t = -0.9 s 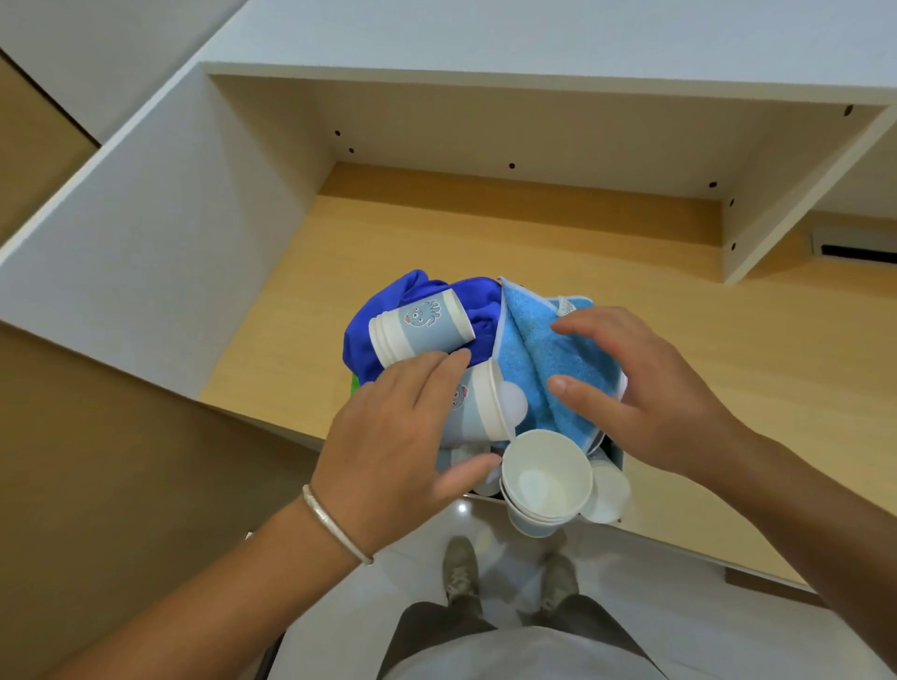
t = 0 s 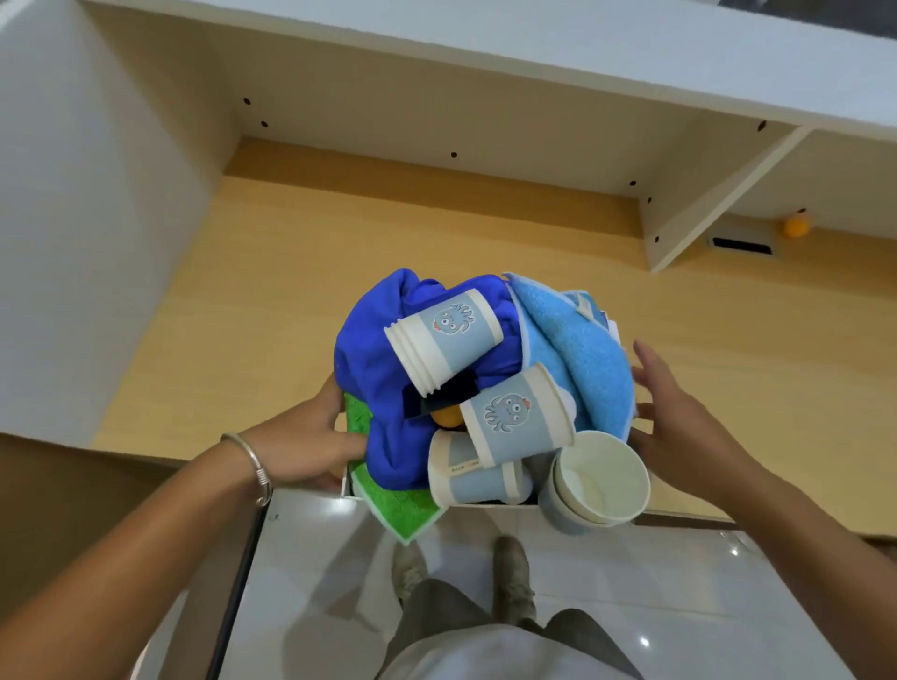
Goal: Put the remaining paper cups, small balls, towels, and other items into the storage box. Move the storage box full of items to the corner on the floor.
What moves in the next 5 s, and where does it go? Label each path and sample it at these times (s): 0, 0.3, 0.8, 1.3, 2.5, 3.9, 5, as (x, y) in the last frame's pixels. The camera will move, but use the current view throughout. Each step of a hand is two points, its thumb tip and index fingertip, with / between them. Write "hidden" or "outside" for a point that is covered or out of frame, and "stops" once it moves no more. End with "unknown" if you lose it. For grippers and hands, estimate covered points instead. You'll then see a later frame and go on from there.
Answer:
storage box full of cups and towels: (484, 407) (486, 408) (550, 413) (773, 473) outside outside (763, 579)
left hand: (389, 449)/(383, 366) (374, 469)/(379, 381) (432, 461)/(449, 399) (643, 487)/(662, 433) outside outside (722, 593)/(724, 565)
right hand: (595, 432)/(626, 337) (598, 414)/(612, 331) (665, 415)/(675, 338) (893, 511)/outside outside outside (804, 584)/(809, 555)

